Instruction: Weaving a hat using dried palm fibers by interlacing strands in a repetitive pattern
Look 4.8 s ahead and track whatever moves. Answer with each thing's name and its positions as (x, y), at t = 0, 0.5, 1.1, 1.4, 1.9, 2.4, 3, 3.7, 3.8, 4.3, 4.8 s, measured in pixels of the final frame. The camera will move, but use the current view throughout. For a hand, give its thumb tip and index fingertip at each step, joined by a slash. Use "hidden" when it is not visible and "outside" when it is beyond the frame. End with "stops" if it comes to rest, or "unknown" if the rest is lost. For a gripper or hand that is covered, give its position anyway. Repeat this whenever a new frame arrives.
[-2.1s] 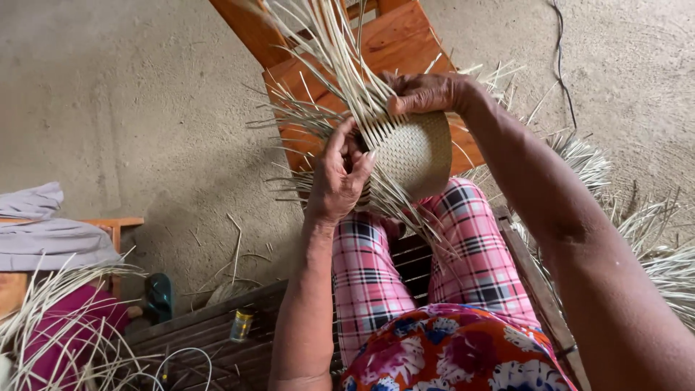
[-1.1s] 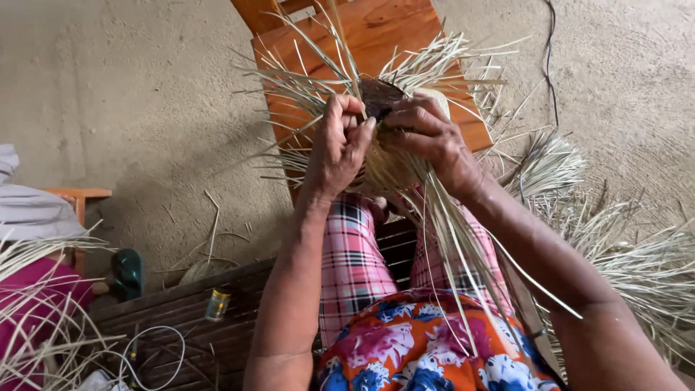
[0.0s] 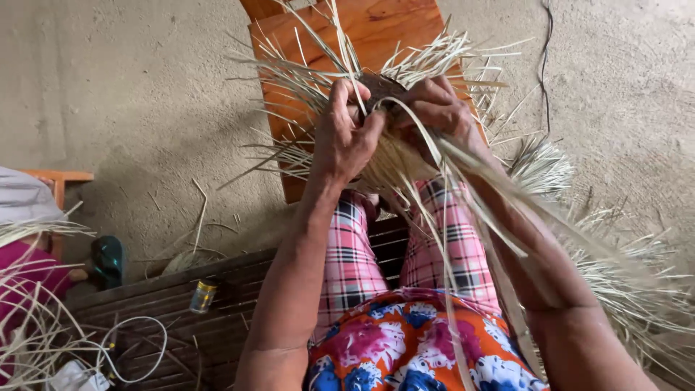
partly woven palm fiber hat: (393, 139) (399, 137) (398, 135) (401, 135) (405, 129) stops
left hand: (375, 116)/(367, 102) (378, 115)/(359, 105) (386, 109)/(364, 99) (393, 109)/(363, 87) (391, 105)/(370, 68) (398, 104)/(391, 86) (396, 102)/(385, 84) (404, 98)/(384, 78) (402, 98)/(391, 85) (405, 89)/(338, 45) (402, 90)/(349, 65)
right hand: (396, 121)/(399, 114) (398, 118)/(396, 111) (408, 108)/(402, 110) (401, 96)/(401, 103) (396, 87)/(401, 80) (429, 78)/(410, 85) (407, 81)/(405, 90) (408, 65)/(406, 71) (417, 88)/(416, 96) (434, 89)/(438, 101) (438, 79)/(431, 78)

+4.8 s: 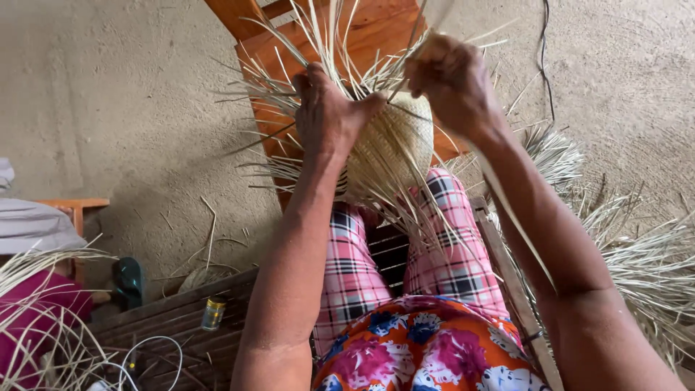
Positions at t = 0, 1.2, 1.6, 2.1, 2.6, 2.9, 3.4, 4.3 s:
partly woven palm fiber hat: (386, 136) (361, 150) (360, 155) (352, 161) (351, 160) (352, 159) (368, 150) (372, 151)
left hand: (381, 99)/(326, 79) (314, 143)/(310, 131) (344, 144)/(337, 147) (338, 142)/(341, 149) (340, 138)/(342, 145) (348, 131)/(344, 136) (342, 139)/(342, 131) (347, 140)/(341, 112)
right hand: (415, 86)/(405, 86) (372, 132)/(368, 128) (365, 135)/(358, 135) (357, 142)/(350, 141) (362, 146)/(351, 145) (366, 147)/(349, 141) (422, 141)/(417, 70) (375, 2)/outside

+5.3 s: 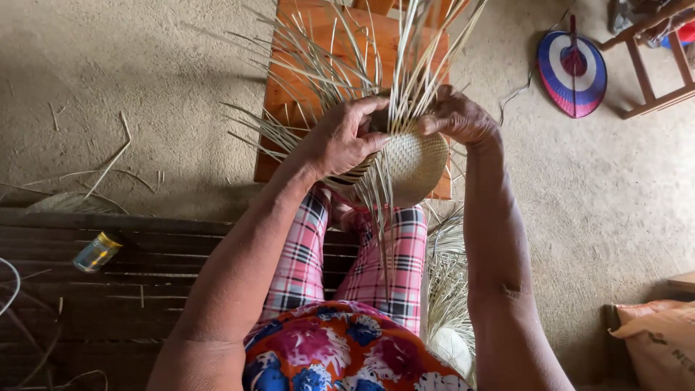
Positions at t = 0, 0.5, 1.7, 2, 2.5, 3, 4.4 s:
left hand: (392, 139)/(402, 104) (390, 135)/(398, 108) (398, 130)/(384, 109) (387, 141)/(399, 106) (396, 125)/(396, 91) (398, 124)/(409, 112) (405, 127)/(406, 108)
right hand: (426, 131)/(424, 116) (396, 132)/(389, 105) (400, 110)/(404, 111) (399, 113)/(408, 111) (411, 146)/(410, 131) (411, 142)/(410, 138) (416, 117)/(420, 107)

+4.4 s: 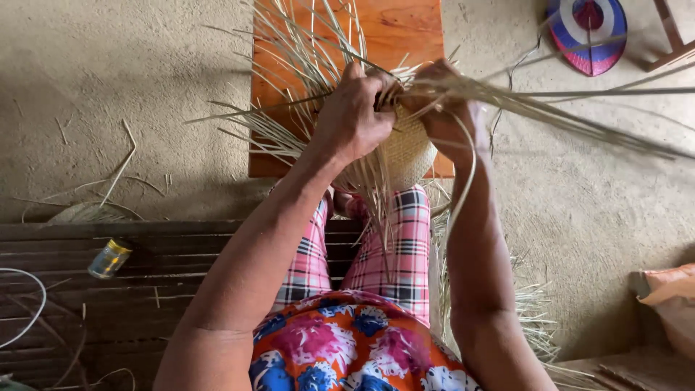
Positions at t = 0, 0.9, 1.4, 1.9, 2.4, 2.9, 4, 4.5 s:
left hand: (392, 113)/(392, 93) (391, 113)/(387, 87) (385, 112)/(387, 87) (397, 107)/(379, 81) (406, 105)/(396, 76) (407, 104)/(407, 46) (402, 105)/(393, 81) (385, 87)/(382, 75)
right hand: (403, 102)/(407, 91) (421, 96)/(414, 88) (420, 97)/(426, 106) (399, 91)/(405, 92) (406, 103)/(405, 89) (417, 95)/(408, 92) (412, 82)/(419, 83) (501, 134)/(433, 162)

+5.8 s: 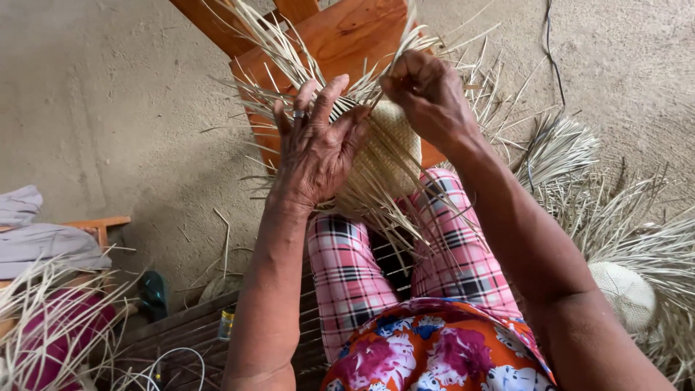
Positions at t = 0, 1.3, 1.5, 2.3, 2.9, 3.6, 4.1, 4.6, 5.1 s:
partly woven palm fiber hat: (374, 152) (355, 159) (348, 161) (347, 161) (365, 156) (356, 162) (351, 158) (364, 149) (370, 160)
left hand: (365, 127)/(367, 113) (331, 148)/(327, 156) (331, 150)/(327, 148) (333, 150)/(326, 159) (333, 148)/(320, 146) (326, 144)/(316, 135) (329, 148)/(322, 133) (334, 144)/(320, 151) (346, 146)/(333, 119)
right hand: (383, 84)/(391, 89) (368, 128)/(357, 133) (355, 139)/(346, 141) (321, 130)/(324, 132) (421, 127)/(415, 91) (353, 162)/(351, 140) (326, 148)/(328, 142) unknown

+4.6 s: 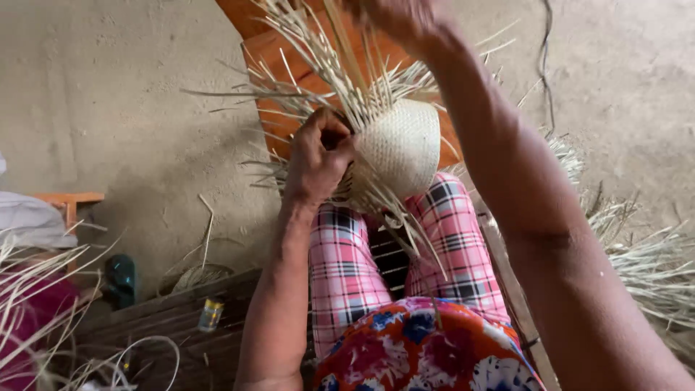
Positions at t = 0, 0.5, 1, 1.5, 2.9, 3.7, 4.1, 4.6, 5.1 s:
left hand: (360, 140)/(345, 144) (372, 143)/(357, 115) (370, 149)/(358, 123) (373, 147)/(355, 106) (367, 135)/(363, 113) (370, 129)/(362, 110) (371, 122)/(360, 109) (372, 122)/(373, 111) (378, 123)/(375, 110)

